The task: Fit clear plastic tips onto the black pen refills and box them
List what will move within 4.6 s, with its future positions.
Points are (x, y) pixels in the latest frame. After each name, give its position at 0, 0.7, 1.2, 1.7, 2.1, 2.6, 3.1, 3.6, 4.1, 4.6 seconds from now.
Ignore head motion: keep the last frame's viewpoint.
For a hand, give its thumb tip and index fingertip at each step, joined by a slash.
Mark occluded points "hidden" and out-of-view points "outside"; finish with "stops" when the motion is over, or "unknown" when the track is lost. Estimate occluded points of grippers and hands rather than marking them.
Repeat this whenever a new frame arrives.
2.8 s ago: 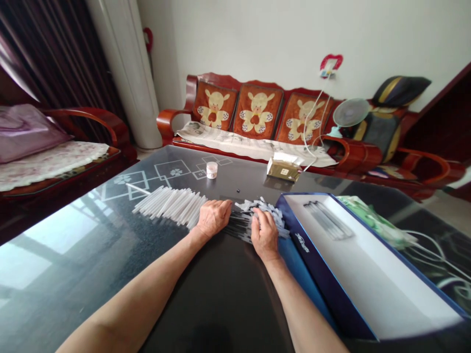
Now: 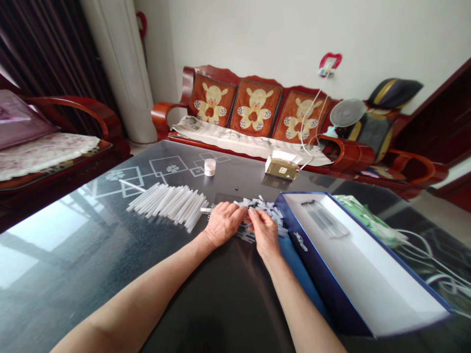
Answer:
translucent pen barrel: (219, 210) (219, 210) (219, 210) (219, 209) (220, 209) (213, 207) (204, 201) (221, 197) (224, 202) hidden
black pen refill: hidden hidden hidden hidden (261, 207) (250, 207) (259, 216) (253, 217) (248, 278) (247, 273)
left hand: (244, 214)/(247, 209) (244, 214)/(243, 211) (244, 215)/(244, 213) (244, 214)/(243, 213) (245, 215)/(242, 214) (242, 212)/(240, 208) (226, 201)/(232, 194) (230, 195)/(232, 191) (236, 204)/(235, 199) (255, 273)/(248, 264)
right hand: (250, 209)/(248, 211) (250, 211)/(249, 210) (251, 209)/(247, 216) (261, 209)/(260, 208) (269, 209)/(268, 205) (263, 210)/(261, 207) (257, 214)/(253, 212) (251, 217)/(248, 209) (266, 211)/(262, 208) (268, 211)/(265, 209)

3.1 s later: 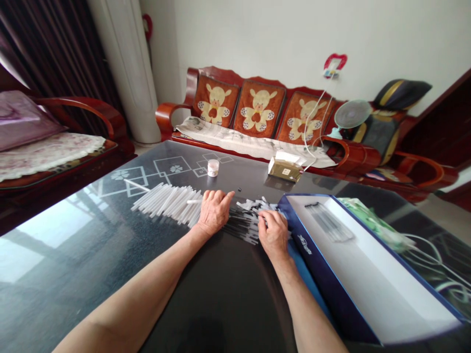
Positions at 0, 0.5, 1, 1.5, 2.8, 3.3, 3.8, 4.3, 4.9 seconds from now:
translucent pen barrel: (208, 202) (225, 198) (228, 203) hidden (239, 212) (244, 218) (243, 231) (261, 214) (261, 213)
black pen refill: (263, 218) (256, 219) (251, 280) (250, 275) hidden hidden hidden hidden hidden
left hand: (229, 202)/(236, 195) (233, 197)/(235, 193) (239, 206)/(238, 200) (258, 275)/(251, 266) (249, 215)/(249, 209) (250, 220)/(247, 217) (257, 218)/(257, 230) (206, 189)/(203, 194) (189, 188)/(187, 189)
right hand: (260, 216)/(256, 214) (254, 218)/(251, 210) (269, 213)/(265, 210) (271, 213)/(269, 210) (262, 211)/(257, 210) (259, 210)/(255, 209) (275, 207)/(269, 207) (262, 215)/(258, 209) (261, 215)/(258, 208)

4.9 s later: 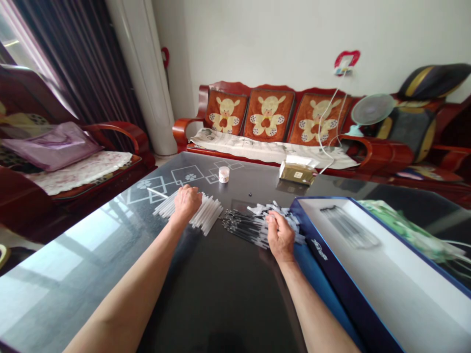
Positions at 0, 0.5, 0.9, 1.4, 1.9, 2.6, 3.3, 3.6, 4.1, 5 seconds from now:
translucent pen barrel: (270, 217) (273, 219) (292, 213) (357, 222) (359, 221) (355, 226) stops
translucent pen barrel: (188, 193) (239, 212) (240, 212) (239, 213) (240, 214) (248, 219) (238, 218) stops
left hand: (202, 194)/(200, 195) (248, 217)/(250, 216) (249, 217)/(251, 215) (249, 218)/(251, 215) (250, 218)/(252, 216) (258, 227)/(265, 219) (257, 223)/(259, 218) (259, 224)/(257, 220) (258, 224)/(255, 222) (259, 226)/(256, 224)
right hand: (271, 219)/(268, 212) (271, 216)/(268, 208) (289, 216)/(286, 213) (358, 227)/(352, 219) (358, 220)/(357, 219) (275, 217)/(284, 208) (270, 217)/(268, 223) (266, 218)/(265, 221) (266, 219)/(263, 222) (264, 219)/(264, 227)

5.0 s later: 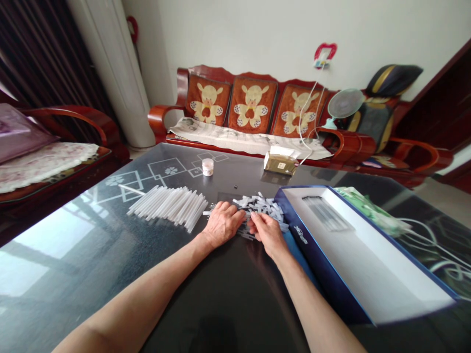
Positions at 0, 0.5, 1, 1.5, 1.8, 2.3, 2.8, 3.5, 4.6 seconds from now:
translucent pen barrel: (222, 213) (220, 211) (218, 212) (210, 198) (204, 198) (206, 200) (207, 201) (219, 204) (242, 215)
black pen refill: hidden (265, 204) (259, 202) (246, 204) (251, 198) (230, 197) hidden hidden hidden
left hand: (245, 218)/(242, 217) (243, 215)/(240, 214) (242, 213)/(239, 213) (229, 202)/(232, 198) (224, 199)/(227, 194) (224, 199)/(226, 193) (224, 200)/(226, 194) (239, 211)/(243, 205) (245, 217)/(240, 220)
right hand: (250, 212)/(250, 219) (269, 202)/(268, 200) (265, 198)/(262, 200) (260, 209)/(257, 207) (266, 200)/(263, 199) (237, 201)/(234, 202) (249, 205)/(245, 208) (242, 207)/(242, 206) (251, 207)/(250, 209)

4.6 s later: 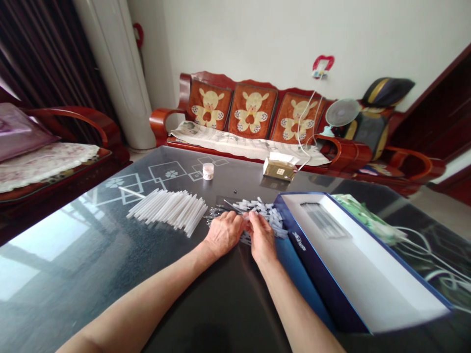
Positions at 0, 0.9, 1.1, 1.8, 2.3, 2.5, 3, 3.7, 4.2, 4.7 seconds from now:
translucent pen barrel: (241, 221) (274, 200) (270, 202) (279, 227) (278, 228) (277, 227) (275, 228) (275, 230) (312, 208) (315, 213)
translucent pen barrel: hidden hidden hidden hidden hidden hidden (189, 203) (221, 208) (223, 208) (225, 211)
left hand: (245, 222)/(240, 225) (242, 208)/(242, 219) (237, 206)/(239, 216) (236, 210)/(238, 219) (197, 196)/(199, 194) (200, 207)/(200, 203) (193, 203)/(194, 201) (230, 210)/(229, 211) (232, 209)/(232, 209) (234, 212)/(234, 211)
right hand: (251, 212)/(249, 215) (269, 194)/(267, 193) (265, 204)/(263, 200) (279, 229)/(275, 223) (278, 229)/(273, 224) (277, 229)/(272, 224) (277, 229)/(271, 224) (274, 230)/(268, 226) (308, 213)/(304, 209) unknown

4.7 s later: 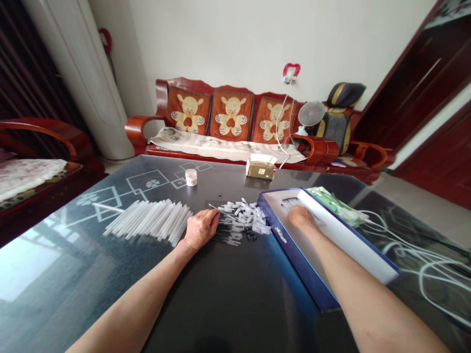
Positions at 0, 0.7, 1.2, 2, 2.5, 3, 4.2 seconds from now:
translucent pen barrel: (209, 215) (212, 216) (206, 223) (206, 223) (205, 223) (205, 221) (196, 213)
left hand: (217, 215)/(218, 214) (223, 220)/(231, 213) (229, 221)/(227, 217) (229, 222)/(225, 220) (229, 222)/(225, 220) (228, 221)/(224, 220) (214, 211)/(219, 206)

